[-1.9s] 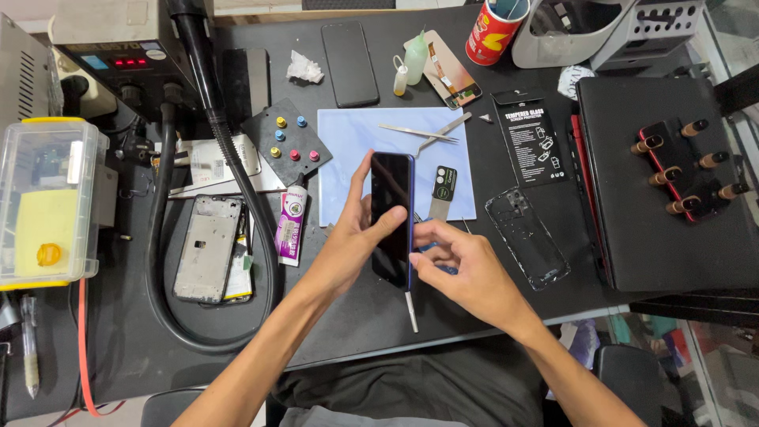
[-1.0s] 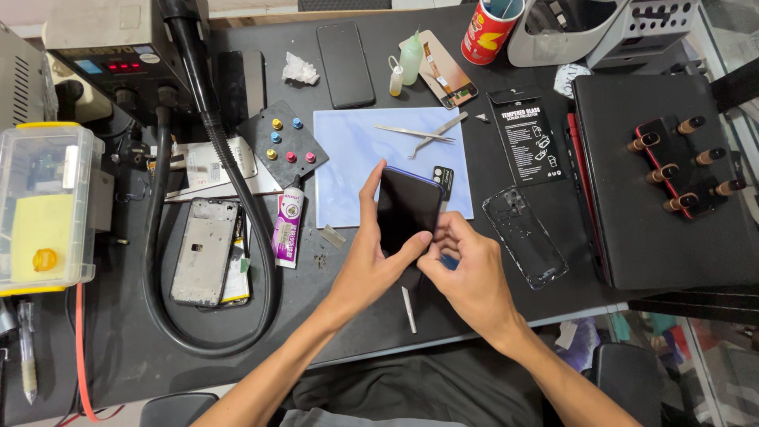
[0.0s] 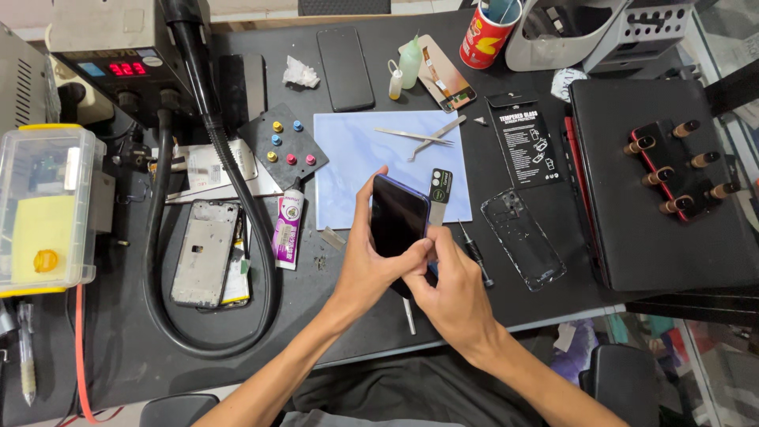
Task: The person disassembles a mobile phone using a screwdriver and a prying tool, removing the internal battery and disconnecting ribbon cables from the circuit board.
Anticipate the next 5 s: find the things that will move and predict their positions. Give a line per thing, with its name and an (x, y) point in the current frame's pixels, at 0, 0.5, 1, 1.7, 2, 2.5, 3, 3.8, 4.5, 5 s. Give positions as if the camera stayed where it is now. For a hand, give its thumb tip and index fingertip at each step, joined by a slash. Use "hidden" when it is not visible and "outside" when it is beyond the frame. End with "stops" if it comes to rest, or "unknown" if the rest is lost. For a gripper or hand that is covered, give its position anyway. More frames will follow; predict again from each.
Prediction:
smartphone with exposed battery: (400, 225) (377, 225) (383, 228) (392, 239) (396, 239) (396, 228) (403, 227) (395, 230) (401, 250) (401, 261)
blue phone frame: (423, 232) (386, 227) (397, 232) (403, 241) (407, 244) (421, 228) (431, 228) (418, 220) (431, 241) (402, 240)
left hand: (428, 244)/(385, 165) (386, 218)/(359, 168) (399, 228)/(371, 162) (403, 231)/(385, 170) (406, 229)/(389, 173) (416, 253)/(393, 159) (418, 263)/(405, 166) (401, 270)/(400, 174) (406, 291)/(411, 206) (397, 291)/(422, 217)
right hand: (407, 260)/(422, 238) (414, 262)/(403, 237) (393, 273)/(403, 248) (400, 271)/(402, 256) (404, 276)/(389, 251) (450, 230)/(431, 199) (450, 231)/(435, 209) (436, 241)/(426, 237) (444, 255)/(418, 213) (444, 240)/(429, 236)

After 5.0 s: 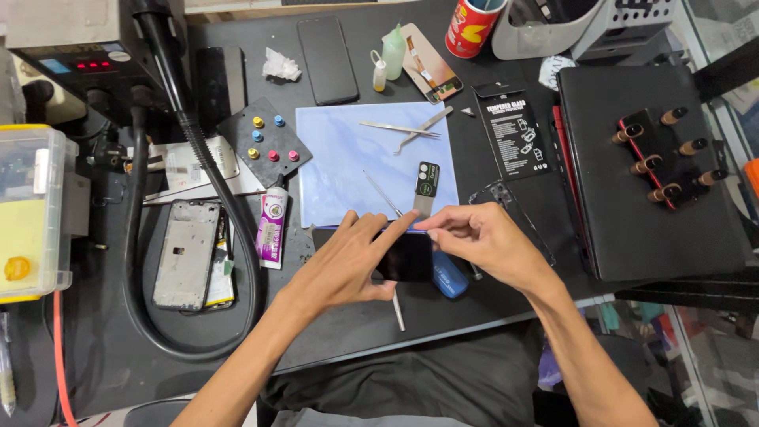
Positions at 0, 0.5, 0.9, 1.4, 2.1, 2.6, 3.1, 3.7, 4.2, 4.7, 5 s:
smartphone with exposed battery: (391, 256) (378, 250) (392, 225) (360, 206) (354, 211) (355, 222) (357, 221) (368, 226) (389, 243) (395, 250) (397, 253)
blue phone frame: (391, 235) (378, 233) (402, 210) (369, 200) (371, 208) (374, 218) (374, 218) (387, 223) (409, 243) (416, 251) (415, 260)
left hand: (388, 287)/(411, 211) (374, 288)/(411, 219) (376, 258)/(405, 193) (368, 196)/(315, 156) (364, 203)/(335, 167) (358, 208)/(328, 170) (356, 206)/(329, 172) (370, 210)/(343, 176) (395, 225)/(372, 185) (403, 235)/(380, 192) (421, 265)/(388, 195)
right hand: (433, 234)/(419, 230) (430, 252)/(429, 245) (420, 243)/(412, 218) (389, 260)/(389, 227) (393, 268)/(383, 240) (387, 266)/(388, 250) (388, 270)/(387, 251) (397, 250)/(400, 248) (412, 240)/(408, 176) (422, 221)/(416, 187) (429, 212)/(424, 202)

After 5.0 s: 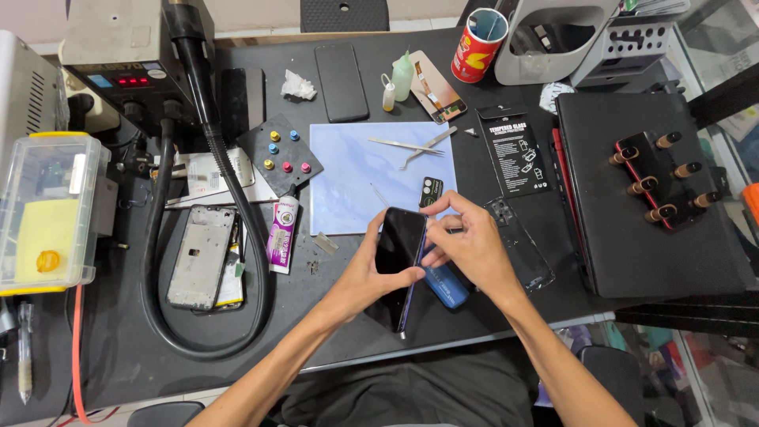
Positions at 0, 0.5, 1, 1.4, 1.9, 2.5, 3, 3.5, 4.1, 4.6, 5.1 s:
smartphone with exposed battery: (398, 263) (394, 248) (394, 248) (365, 264) (351, 272) (354, 273) (356, 272) (359, 265) (362, 232) (364, 233) (370, 246)
blue phone frame: (415, 270) (415, 243) (417, 233) (346, 263) (351, 272) (354, 273) (356, 272) (359, 265) (357, 234) (370, 233) (370, 246)
black motherboard cover: hidden hidden hidden (381, 219) (379, 231) (381, 232) (381, 231) (377, 220) (351, 192) (358, 193) (358, 206)
left hand: (421, 275)/(392, 208) (404, 278)/(381, 196) (395, 288)/(394, 199) (341, 255)/(414, 218) (315, 251)/(416, 248) (317, 253)/(417, 253) (320, 251)/(411, 251) (328, 245)/(406, 246) (352, 235)/(365, 168) (357, 239)/(376, 174) (366, 236)/(395, 192)
right hand: (430, 225)/(426, 215) (432, 228)/(427, 227) (432, 238)/(430, 240) (440, 223)/(424, 219) (430, 235)/(416, 229) (429, 236)/(418, 233) (428, 238)/(415, 236) (433, 229)/(417, 222) (367, 306)/(386, 240) (363, 310)/(394, 239) (367, 294)/(407, 248)

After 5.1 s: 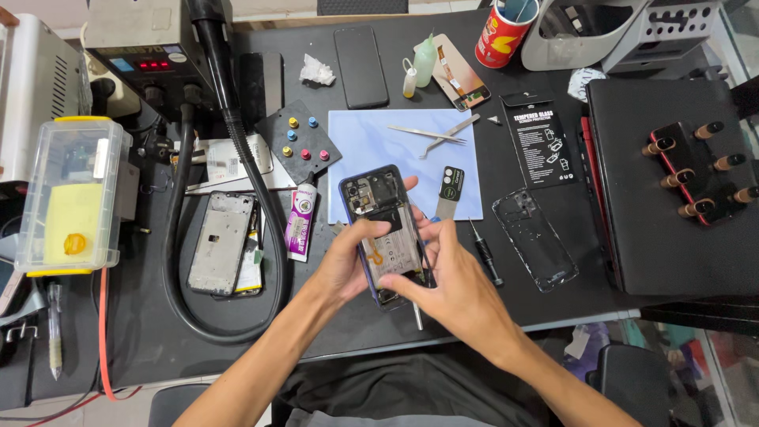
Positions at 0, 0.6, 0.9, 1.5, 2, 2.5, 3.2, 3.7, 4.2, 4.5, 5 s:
smartphone with exposed battery: (387, 236) (391, 260) (399, 267) (412, 271) (413, 269) (416, 272) (408, 262) (417, 263) (414, 260) (417, 261) (420, 266)
blue phone frame: (387, 236) (391, 260) (399, 267) (413, 273) (415, 273) (419, 277) (409, 263) (418, 264) (419, 261) (422, 262) (430, 269)
black motherboard cover: (375, 195) (386, 214) (399, 222) (416, 235) (419, 240) (420, 236) (407, 218) (408, 218) (414, 215) (420, 217) (422, 223)
left hand: (383, 226)/(413, 181) (404, 254)/(435, 214) (412, 262)/(431, 243) (432, 271)/(442, 252) (441, 266)/(448, 230) (440, 264)/(447, 236) (422, 243)/(428, 233) (420, 237)/(434, 226) (400, 208)/(422, 208) (404, 211)/(426, 209) (404, 215)/(434, 217)
right hand: (382, 285)/(425, 239) (414, 280)/(439, 280) (438, 252)/(450, 229) (448, 238)/(461, 210) (443, 235)/(457, 215) (439, 231)/(451, 217) (436, 230)/(446, 213) (435, 227)/(440, 207) (440, 223)/(440, 209) (447, 215)/(445, 218) (450, 217)/(451, 224)

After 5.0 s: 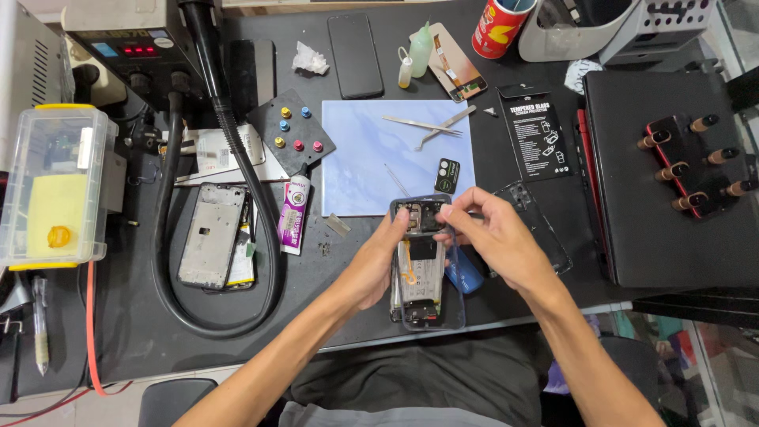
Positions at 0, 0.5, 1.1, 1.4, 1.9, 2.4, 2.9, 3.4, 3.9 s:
smartphone with exposed battery: (417, 261) (419, 264) (418, 253) (416, 257) (419, 262) (429, 272) stops
blue phone frame: (427, 263) (434, 276) (390, 260) (393, 262) (396, 265) (406, 270) (403, 267) (406, 276) (410, 280)
black motherboard cover: (422, 217) (418, 221) (418, 207) (417, 212) (426, 215) (522, 190) (521, 176) stops
left hand: (402, 209)/(431, 212) (428, 273)/(418, 197) (393, 239)/(410, 181) (400, 240)/(410, 187) (406, 244)/(417, 191) (408, 249)/(433, 202) (406, 247)/(429, 194) (413, 264)/(422, 196) (412, 269)/(426, 196)
right hand: (448, 212)/(449, 219) (437, 231)/(444, 235) (421, 256)/(431, 224) (423, 260)/(425, 227) (437, 230)/(444, 210) (519, 196)/(536, 190) (484, 199)/(487, 188) (422, 244)/(423, 233) (426, 246)/(429, 233)

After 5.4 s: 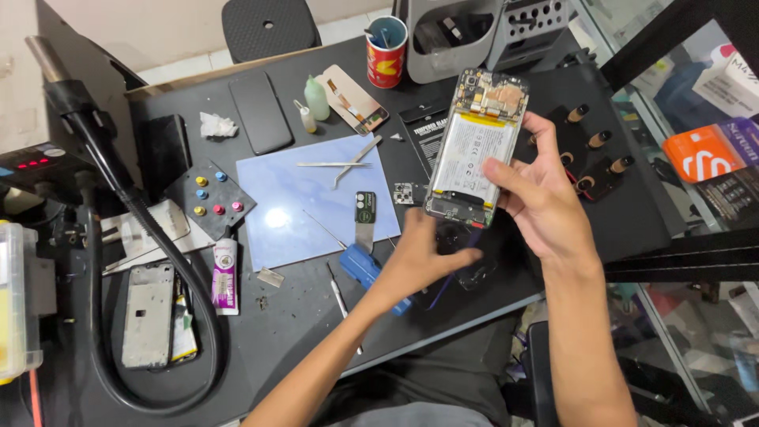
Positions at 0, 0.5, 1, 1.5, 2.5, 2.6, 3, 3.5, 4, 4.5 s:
smartphone with exposed battery: (477, 148) (473, 148) (395, 214) (330, 249) (280, 257) (283, 257) (275, 257) (294, 269) stops
blue phone frame: (448, 270) (455, 243) (447, 247) (435, 252) stops
left hand: (477, 259)/(453, 197) (470, 244)/(477, 223) (365, 205)/(410, 198) (293, 233)/(352, 231) (260, 250)/(306, 250) (264, 249)/(310, 255) (254, 248)/(314, 250) (272, 258)/(320, 252) (269, 255)/(319, 251) (273, 257)/(322, 257)
right hand: (491, 162)/(512, 115) (490, 166)/(499, 115) (409, 225)/(413, 174) (326, 295)/(324, 239) (282, 315)/(256, 292) (285, 314)/(257, 292) (281, 315)/(259, 296) (294, 299)/(279, 276) (288, 319)/(286, 277) (292, 324)/(278, 285)

